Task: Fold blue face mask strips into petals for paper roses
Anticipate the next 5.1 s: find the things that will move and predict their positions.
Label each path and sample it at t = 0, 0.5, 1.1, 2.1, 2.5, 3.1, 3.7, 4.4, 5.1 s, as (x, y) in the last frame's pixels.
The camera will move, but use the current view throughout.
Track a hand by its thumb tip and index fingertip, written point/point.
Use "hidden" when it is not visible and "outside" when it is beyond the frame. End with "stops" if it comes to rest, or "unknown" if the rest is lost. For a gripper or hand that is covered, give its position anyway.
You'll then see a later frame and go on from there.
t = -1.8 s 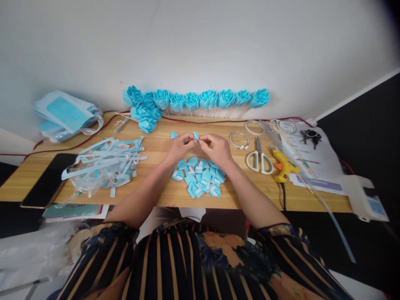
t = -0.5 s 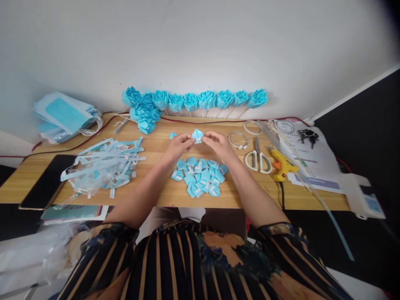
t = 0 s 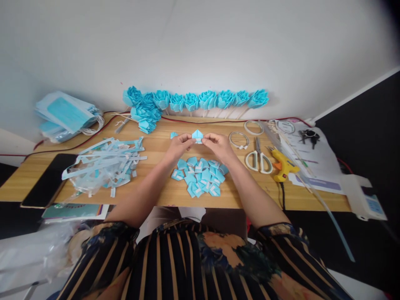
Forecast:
small white backing strip: hidden hidden hidden hidden (195, 140) (158, 116) (112, 144) hidden hidden
left hand: (197, 140)/(191, 144) (195, 137)/(192, 141) (197, 140)/(197, 139) (194, 142)/(198, 143) (194, 141)/(197, 142) (153, 119)/(156, 121) (113, 149)/(112, 149) (163, 134)/(162, 141) (171, 132)/(170, 136)

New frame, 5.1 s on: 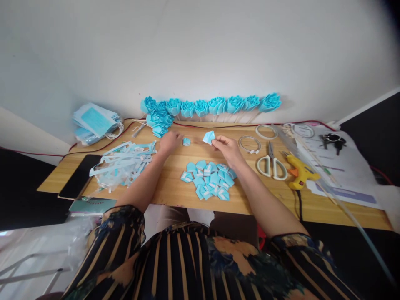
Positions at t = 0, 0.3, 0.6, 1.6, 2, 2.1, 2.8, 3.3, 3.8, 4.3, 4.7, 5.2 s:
folded blue mask petal: (209, 137) (209, 138) (209, 137) (205, 143) (205, 143) (205, 143) (205, 143) (204, 144) (203, 145) (207, 149) (211, 143) (210, 145)
folded blue mask petal: (186, 142) (186, 143) (190, 138) (198, 143) (198, 143) (199, 142) (199, 143) (198, 141) (197, 142) (200, 146) (206, 142) (205, 143)
left hand: (182, 136)/(181, 141) (183, 140)/(183, 141) (186, 137)/(186, 139) (197, 140)/(200, 135) (197, 140)/(200, 136) (197, 140)/(200, 136) (201, 138)/(202, 134) (203, 143)/(204, 132) (200, 145)/(204, 132) (205, 150)/(209, 130) (210, 148)/(208, 141) (209, 149)/(205, 150)
right hand: (212, 141)/(213, 144) (211, 141)/(213, 145) (211, 141)/(212, 145) (207, 147)/(209, 151) (207, 146)/(209, 150) (207, 146)/(209, 151) (207, 146)/(209, 150) (207, 147)/(209, 150) (207, 147)/(207, 150) (205, 149)/(204, 138) (212, 143)/(212, 133) (211, 145)/(209, 135)

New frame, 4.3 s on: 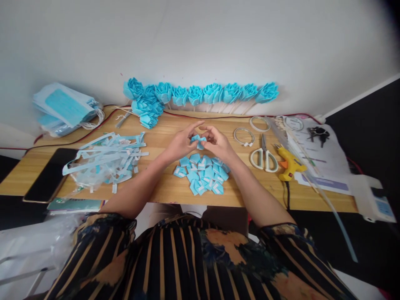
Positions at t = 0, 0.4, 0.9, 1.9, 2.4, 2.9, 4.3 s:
folded blue mask petal: (202, 142) (206, 135) (205, 137) (205, 139) (202, 130) stops
folded blue mask petal: (195, 139) (201, 134) (200, 135) (201, 137) (195, 127) stops
left hand: (199, 143)/(204, 121) (205, 141)/(203, 133) (204, 142)/(199, 142) (203, 142)/(198, 144) (195, 134)/(191, 138) (198, 134)/(193, 138) (201, 137)/(196, 139)
right hand: (200, 142)/(199, 129) (208, 135)/(207, 125) (206, 138)/(204, 126) (204, 139)/(202, 127) (200, 179)/(184, 170) unknown

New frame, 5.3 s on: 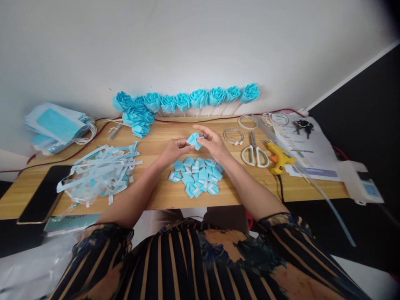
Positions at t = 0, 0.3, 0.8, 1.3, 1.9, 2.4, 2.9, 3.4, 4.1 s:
folded blue mask petal: (197, 142) (197, 142) (197, 144) (199, 148) (197, 143) (193, 136) (194, 136) (179, 142) (179, 141)
folded blue mask petal: (192, 140) (192, 141) (192, 141) (194, 145) (192, 140) (187, 134) (187, 134) (173, 143) (174, 142)
left hand: (197, 147)/(194, 149) (196, 145)/(190, 148) (196, 147)/(190, 149) (198, 150)/(191, 152) (196, 145)/(190, 148) (191, 139)/(183, 145) (189, 138)/(182, 146) (167, 125)/(170, 134) (173, 134)/(174, 135)
right hand: (197, 139)/(193, 126) (197, 140)/(193, 127) (196, 142)/(191, 129) (197, 140)/(192, 128) (196, 141)/(193, 129) (200, 136)/(196, 124) (197, 140)/(194, 127) (182, 142)/(179, 132) (227, 151)/(222, 141)

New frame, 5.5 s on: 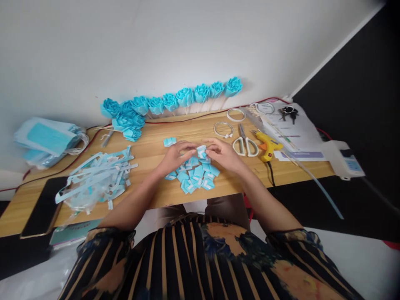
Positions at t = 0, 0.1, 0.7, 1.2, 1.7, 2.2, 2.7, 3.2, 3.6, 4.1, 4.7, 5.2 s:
folded blue mask petal: (201, 152) (198, 152) (192, 143) (190, 142) (185, 134) (183, 138) (187, 137) (187, 138) (187, 138) (189, 144) (187, 138) (186, 138)
left hand: (197, 151)/(199, 149) (197, 151)/(198, 150) (190, 144)/(187, 147) (189, 144)/(186, 148) (183, 138)/(181, 145) (187, 141)/(182, 145) (186, 141)/(182, 145) (187, 141)/(182, 146) (188, 142)/(183, 146) (191, 145)/(186, 147) (186, 140)/(182, 145) (189, 143)/(184, 146)
right hand: (206, 152)/(201, 143) (203, 153)/(196, 141) (196, 142)/(195, 143) (189, 137)/(192, 142) (188, 138)/(194, 144) (190, 137)/(192, 143) (190, 137)/(198, 143) (188, 141)/(196, 145) (190, 137)/(191, 143) (189, 139)/(191, 143) (193, 133)/(193, 142) (189, 139)/(194, 145)

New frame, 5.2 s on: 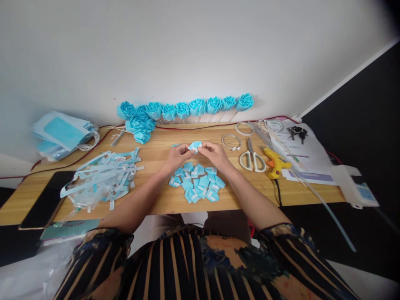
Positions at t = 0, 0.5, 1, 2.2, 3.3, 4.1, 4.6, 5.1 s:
left hand: (197, 152)/(192, 154) (196, 150)/(193, 152) (194, 148)/(191, 152) (194, 150)/(194, 152) (191, 147)/(189, 152) (193, 150)/(193, 149) stops

